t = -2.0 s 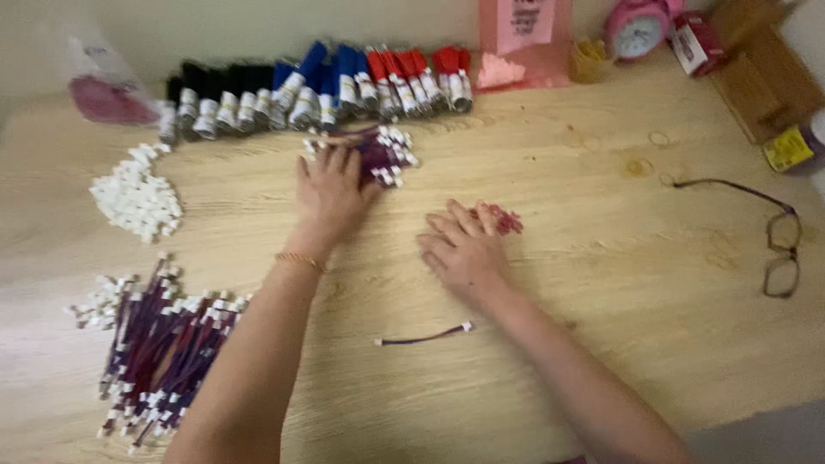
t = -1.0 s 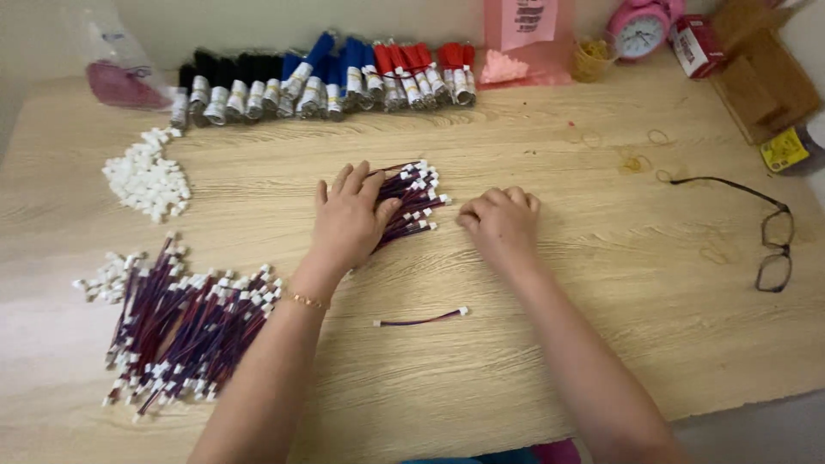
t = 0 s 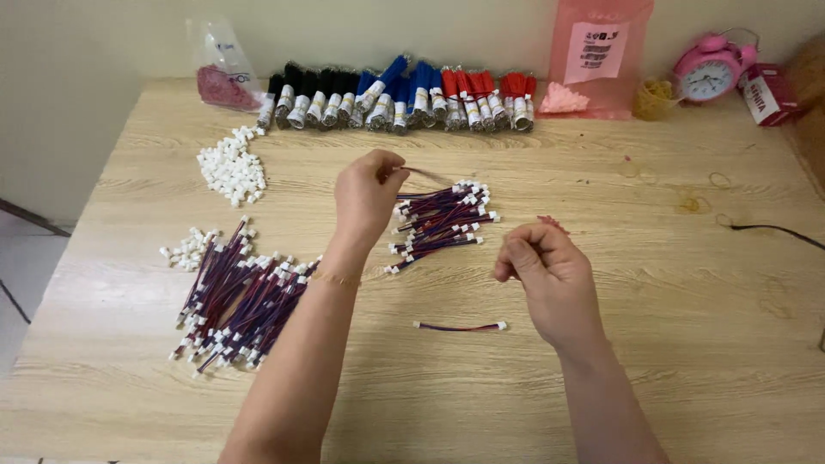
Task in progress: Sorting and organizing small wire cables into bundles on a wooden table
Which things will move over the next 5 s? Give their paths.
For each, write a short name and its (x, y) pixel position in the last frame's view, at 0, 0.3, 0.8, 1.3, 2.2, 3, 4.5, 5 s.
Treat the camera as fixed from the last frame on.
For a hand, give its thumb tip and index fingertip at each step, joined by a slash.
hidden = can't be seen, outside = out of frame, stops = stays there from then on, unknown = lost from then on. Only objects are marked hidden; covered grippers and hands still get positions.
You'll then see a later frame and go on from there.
red-blue cable with white connectors: (423, 173) (439, 224) (452, 250) (470, 270) (462, 269) (454, 266) (477, 279) (473, 276)
left hand: (408, 176)/(402, 164) (414, 219)/(416, 208) (417, 252)/(422, 244) (423, 267)/(414, 250) (427, 265)/(420, 245) (419, 256)/(423, 241) (430, 269)/(421, 240) (425, 268)/(422, 240)
right hand: (514, 239)/(510, 242) (452, 251)/(452, 237) (437, 258)/(434, 249) (431, 272)/(431, 261) (436, 263)/(436, 264) (452, 264)/(451, 253) (434, 278)/(435, 263) (430, 275)/(433, 264)

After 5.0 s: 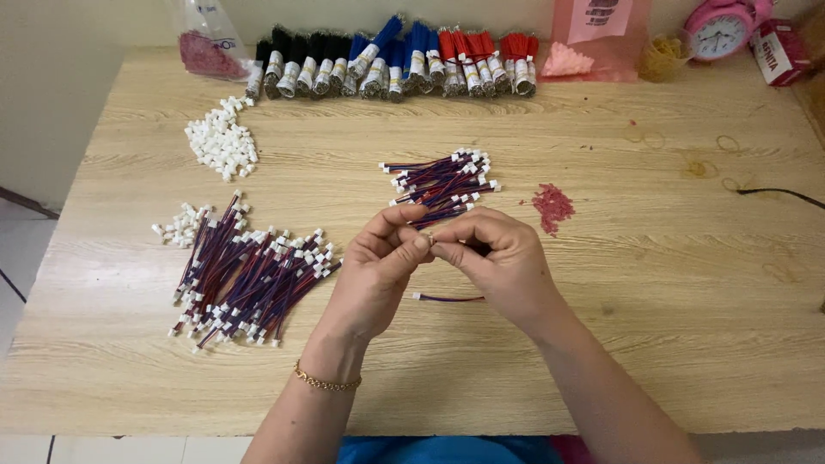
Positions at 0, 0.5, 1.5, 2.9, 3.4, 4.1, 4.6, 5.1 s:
red-blue cable with white connectors: (474, 246) (475, 248) (477, 266) (452, 292) stops
red-blue cable with white connectors: hidden hidden hidden (442, 217) (437, 212) (450, 214) (487, 199) (473, 217)
left hand: (425, 240)/(421, 211) (429, 243)/(424, 212) (437, 259)/(433, 228) (411, 235)/(398, 224) (407, 222)/(398, 212) (413, 215)/(411, 203) (416, 225)/(410, 209) (424, 226)/(416, 211)
right hand: (430, 245)/(433, 234) (431, 248)/(432, 241) (441, 259)/(437, 261) (489, 251)/(481, 239) (520, 206)/(523, 199) (451, 229)/(443, 218) (438, 221)/(434, 217) (435, 221)/(436, 218)

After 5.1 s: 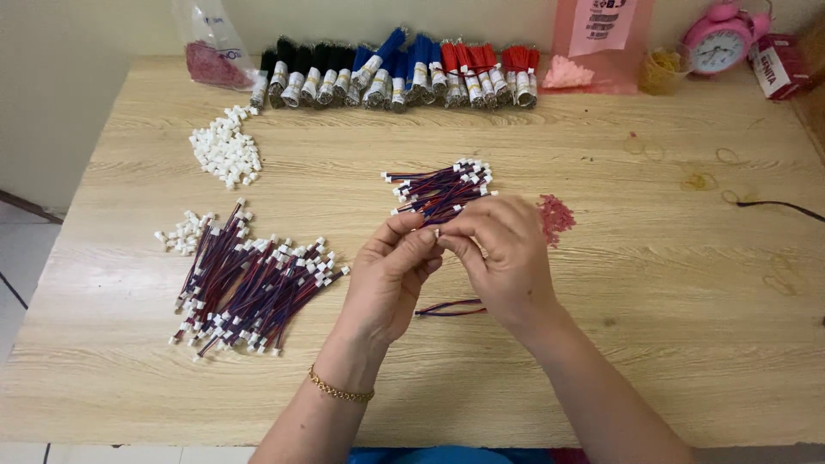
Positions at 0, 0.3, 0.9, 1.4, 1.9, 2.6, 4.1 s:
red-blue cable with white connectors: (477, 228) (480, 241) (478, 241) (470, 253) (453, 288) stops
left hand: (428, 236)/(420, 221) (428, 238)/(419, 222) (423, 239)/(412, 220) (399, 231)/(395, 211) (416, 232)/(410, 224) (397, 223)/(393, 211) (407, 229)/(405, 220)
right hand: (440, 232)/(440, 229) (443, 238)/(442, 231) (441, 246)/(438, 234) (446, 253)/(435, 248) (548, 229)/(546, 219) (520, 228)/(524, 223) (514, 235)/(512, 237)

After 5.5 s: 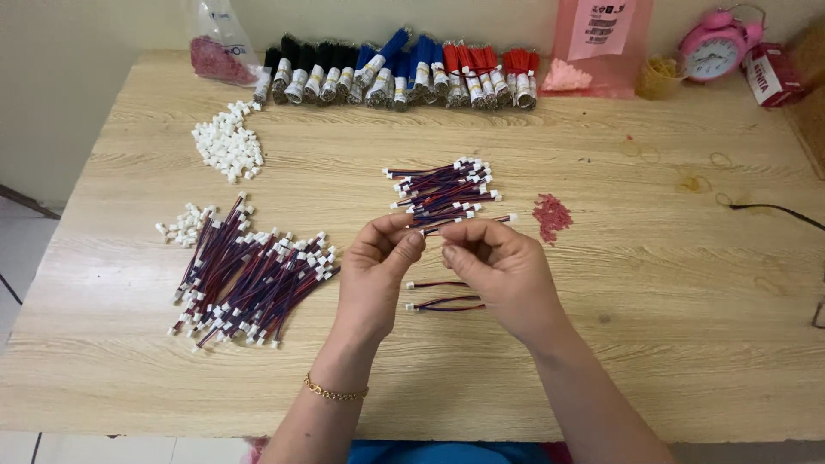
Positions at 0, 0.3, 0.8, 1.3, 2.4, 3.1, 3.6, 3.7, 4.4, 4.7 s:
red-blue cable with white connectors: (467, 223) (473, 227) (471, 243) (471, 255) (478, 266) (475, 259) (478, 265) (479, 261) (465, 269) (449, 279)
left hand: (419, 235)/(411, 217) (420, 241)/(410, 222) (430, 245)/(422, 223) (420, 246)/(416, 218) (435, 254)/(427, 228) (425, 254)/(420, 227) (443, 262)/(439, 237) (436, 261)/(430, 231) (405, 239)/(406, 214) (400, 229)/(394, 222)
right hand: (444, 253)/(443, 234) (439, 243)/(434, 236) (438, 247)/(439, 237) (433, 245)/(424, 238) (439, 252)/(432, 244) (437, 256)/(434, 250) (443, 261)/(442, 264) (443, 262)/(439, 261) (446, 271)/(436, 255) (551, 225)/(546, 215)

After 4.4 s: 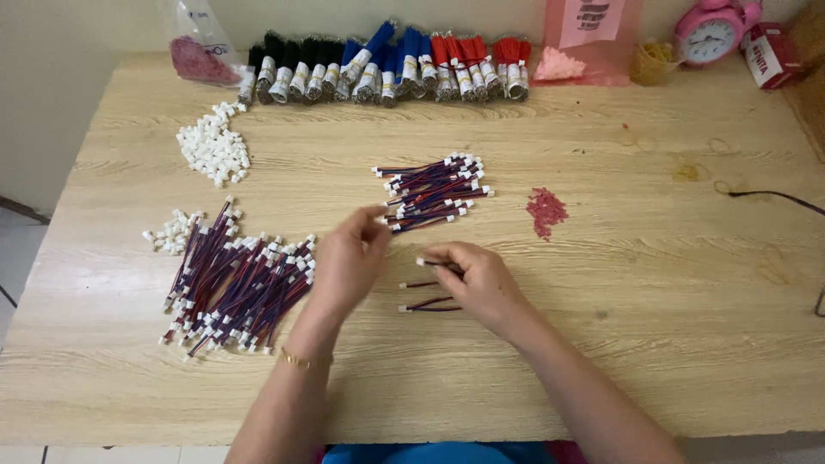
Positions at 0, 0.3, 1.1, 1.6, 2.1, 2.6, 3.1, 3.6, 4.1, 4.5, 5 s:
red-blue cable with white connectors: hidden (420, 214) (409, 195) (422, 223) (436, 237) (451, 254) (453, 265) (455, 265) (454, 272) (457, 279) (457, 281)
left hand: (392, 240)/(393, 214) (389, 228)/(383, 221) (369, 216)/(371, 208) (376, 221)/(382, 216) (402, 236)/(408, 231) (411, 248)/(416, 238) (418, 265)/(407, 242) (422, 262)/(411, 236) (418, 266)/(408, 239) (412, 274)/(405, 243) (417, 279)/(409, 243)
right hand: (435, 271)/(424, 256) (543, 219)/(537, 210) (519, 234)/(518, 226) (510, 221)/(508, 216) (430, 256)/(428, 241) (428, 252)/(428, 246) (423, 267)/(423, 262) (428, 261)/(431, 259) (424, 266)/(417, 265) (424, 274)/(414, 276) (423, 280)/(417, 278)

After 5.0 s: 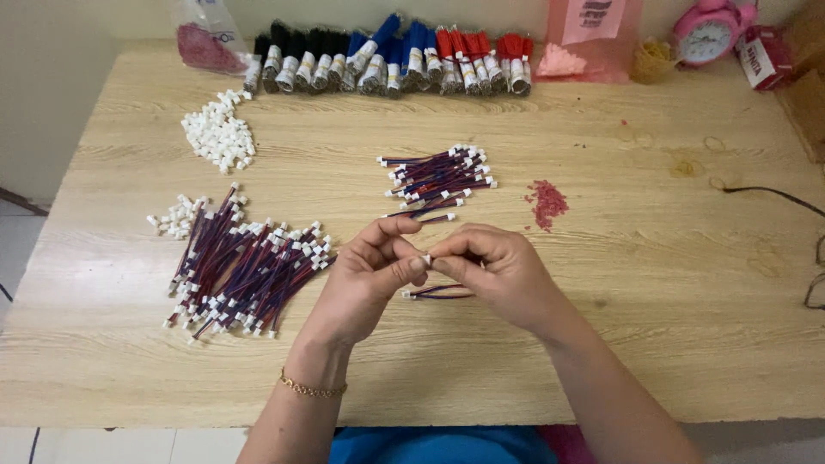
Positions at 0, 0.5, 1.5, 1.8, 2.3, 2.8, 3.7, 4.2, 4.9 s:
red-blue cable with white connectors: (467, 262) (456, 296) (447, 268) stops
red-blue cable with white connectors: hidden (423, 211) (425, 207) (418, 205) (414, 192) (431, 214) (456, 239) (461, 240) (463, 241)
left hand: (427, 260)/(419, 227) (419, 300)/(422, 270) (384, 226)/(384, 214) (379, 220)/(388, 211) (372, 200)/(376, 191) (405, 222)/(404, 211) (410, 235)/(403, 212) (416, 237)/(408, 213) (425, 235)/(416, 211)
right hand: (434, 260)/(428, 257) (428, 296)/(420, 295) (529, 225)/(533, 227) (525, 212)/(526, 222) (468, 200)/(461, 194) (415, 230)/(418, 216) (420, 237)/(417, 229) (430, 235)/(425, 228) (436, 231)/(430, 228)

